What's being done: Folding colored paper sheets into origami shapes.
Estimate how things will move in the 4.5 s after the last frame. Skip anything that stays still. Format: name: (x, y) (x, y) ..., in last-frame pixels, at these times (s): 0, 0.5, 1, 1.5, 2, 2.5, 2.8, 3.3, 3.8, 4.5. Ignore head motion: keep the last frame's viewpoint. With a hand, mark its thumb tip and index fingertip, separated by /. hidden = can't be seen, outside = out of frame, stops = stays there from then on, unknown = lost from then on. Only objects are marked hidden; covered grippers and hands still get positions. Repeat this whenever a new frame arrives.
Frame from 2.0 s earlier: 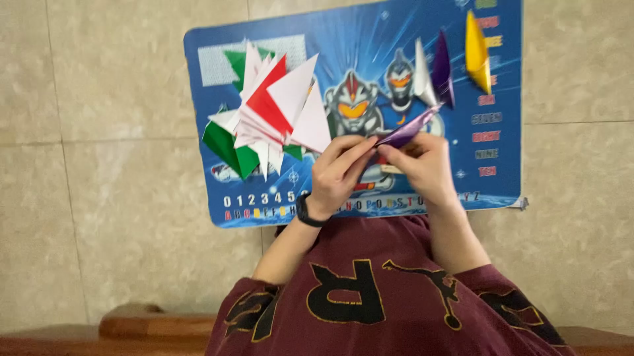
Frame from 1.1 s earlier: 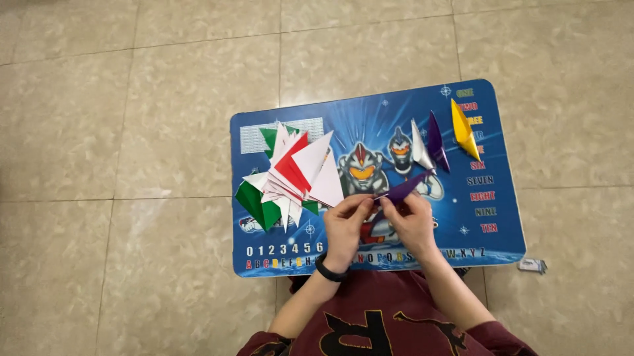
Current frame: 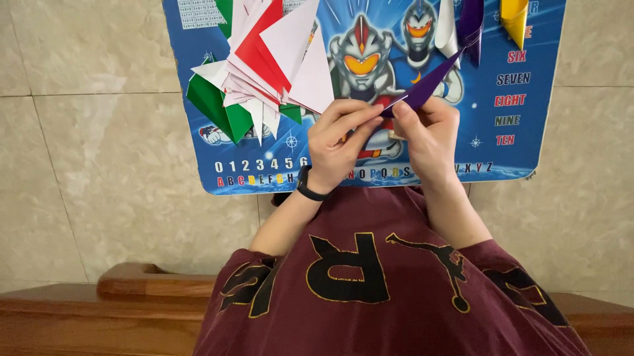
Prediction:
purple folded paper petal: (421, 89) (421, 102) (420, 98) (373, 67) (358, 58) (383, 59) (389, 56) (404, 68) (420, 87) (412, 98)
cream stapler: hidden hidden hidden (409, 124) (399, 106) (403, 108) (402, 101) (404, 104) (404, 111) (401, 112)
left hand: (380, 118)/(380, 106) (374, 107)/(377, 102) (373, 110)/(371, 100) (338, 89)/(336, 83) (329, 75)/(324, 68) (343, 75)/(341, 71) (350, 74)/(346, 65) (361, 81)/(357, 74) (371, 97)/(368, 86) (379, 122)/(376, 94)
right hand: (397, 102)/(393, 115) (381, 108)/(386, 110) (385, 116)/(390, 116) (395, 139)/(407, 96) (384, 120)/(394, 94) (382, 124)/(393, 81) (381, 122)/(394, 74) (385, 121)/(397, 80) (380, 132)/(391, 99) (381, 128)/(389, 106)

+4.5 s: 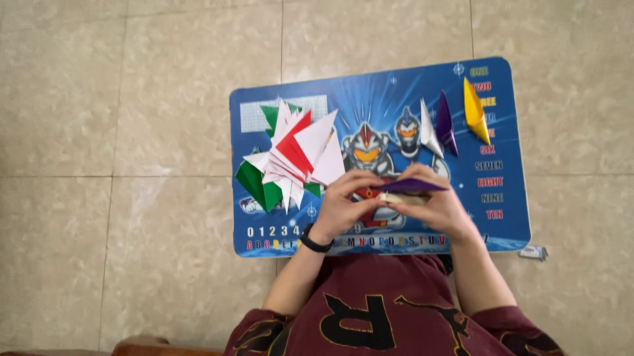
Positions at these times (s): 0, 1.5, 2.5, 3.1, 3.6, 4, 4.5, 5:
purple folded paper petal: (409, 186) (400, 177) (399, 178) (403, 181) (408, 182) (408, 184) (405, 194) (407, 203)
left hand: (386, 203)/(382, 183) (379, 198)/(383, 181) (377, 199)/(379, 189) (385, 201)/(386, 186) (385, 199)/(387, 185) (383, 200)/(389, 189) (380, 210)/(384, 203) (382, 207)/(390, 202)
right hand: (388, 210)/(394, 193) (389, 198)/(384, 194) (382, 199)/(383, 208) (384, 203)/(398, 220) (386, 200)/(399, 224) (385, 203)/(398, 225) (380, 214)/(388, 219) (377, 215)/(402, 227)

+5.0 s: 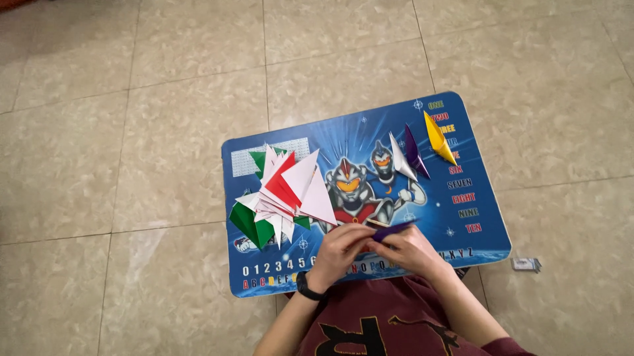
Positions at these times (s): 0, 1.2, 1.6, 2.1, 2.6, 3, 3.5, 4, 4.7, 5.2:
purple folded paper petal: (390, 231) (345, 218) (348, 198) (357, 196) (365, 202) hidden hidden hidden hidden hidden
stack of purple folded paper petals: (414, 153) (414, 153) (412, 159) (392, 180) (380, 197) (378, 195) (377, 194) (415, 168) (416, 162) (416, 162)
red and white paper sheet: (318, 200) (318, 200) (318, 200) (318, 200) (318, 200) (318, 200) (318, 200) (318, 200) (318, 200) (303, 204)
left hand: (368, 236)/(374, 231) (362, 229)/(361, 237) (362, 211)/(367, 218) (367, 208)/(372, 224) (384, 223)/(386, 231) (378, 220)/(384, 219) (387, 215)/(391, 217) (357, 214)/(362, 204) (353, 231)/(357, 220) (336, 223)/(314, 198)
right hand: (365, 245)/(391, 255) (407, 203)/(412, 185) (421, 185)/(427, 181) (412, 208)/(417, 204) (400, 219)/(402, 213) (401, 221)/(399, 213) (401, 223)/(398, 220) (430, 198)/(431, 198) (438, 191)/(441, 177) (390, 213)/(383, 206)

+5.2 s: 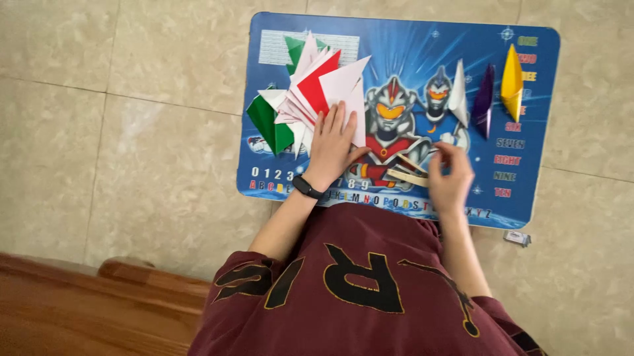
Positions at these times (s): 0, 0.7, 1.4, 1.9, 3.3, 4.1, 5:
red and white paper sheet: (350, 117) (349, 125) (368, 119) (360, 123) (411, 136) (404, 148) (427, 134)
white triangular folded paper: hidden hidden hidden hidden (391, 174) (391, 174) (375, 166)
left hand: (369, 147)/(355, 112) (355, 139)/(356, 115) (354, 136)/(352, 134) (351, 141)/(346, 131) (404, 141)/(403, 135) (411, 153)/(411, 140) (377, 153)/(378, 127)
right hand: (437, 154)/(434, 145) (425, 156)/(423, 146) (357, 155)/(359, 132) (358, 156)/(357, 137) (401, 150)/(424, 122) (393, 161)/(399, 143) (438, 136)/(438, 133)

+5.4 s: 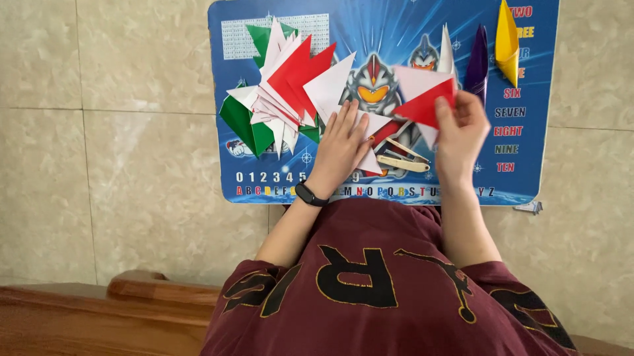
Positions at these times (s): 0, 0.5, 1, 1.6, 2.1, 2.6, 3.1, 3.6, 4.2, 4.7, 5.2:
cream stapler: (402, 158) (402, 158) (392, 153) (366, 128) stops
red and white paper sheet: (427, 99) (443, 145) (468, 133) (423, 114) (400, 138) (399, 160) (397, 156) (417, 143) (406, 159) (397, 123) (411, 143)
white triangular folded paper: (365, 143) (353, 130) (332, 139) (352, 147) stops
left hand: (373, 138)/(367, 114) (364, 168)/(365, 135) (391, 158)/(391, 138) (412, 152)/(403, 120) (393, 154)/(388, 152) (380, 155)/(383, 149) (375, 155)/(383, 148) (355, 144)/(363, 134) (377, 168)/(386, 161) (363, 151)/(356, 142) (381, 166)/(377, 156)
right hand: (441, 101)/(446, 94) (463, 144)/(461, 130) (486, 135)/(486, 118) (444, 121)/(438, 107) (394, 168)/(419, 99) (397, 156)/(397, 139) (401, 155)/(400, 144) (412, 146)/(415, 149) (403, 160)/(407, 163) (430, 149)/(403, 136) (419, 154)/(440, 133)

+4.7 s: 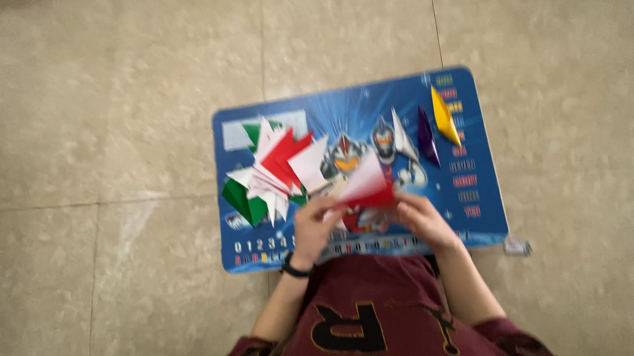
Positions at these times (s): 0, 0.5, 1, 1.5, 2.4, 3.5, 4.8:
red and white paper sheet: (368, 186) (381, 201) (381, 207) (383, 210) (384, 214) (413, 204) (419, 202)
left hand: (345, 211)/(338, 205) (361, 222)/(356, 214) (373, 222)/(365, 205) (375, 225)/(368, 210) (371, 227)/(367, 223) (388, 225)/(373, 190) (376, 221)/(375, 226)
right hand: (397, 203)/(376, 196) (390, 208)/(402, 190) (390, 195)/(390, 191) (391, 192)/(392, 195) (396, 195)/(394, 204) (437, 184)/(430, 192) (442, 183)/(436, 188)

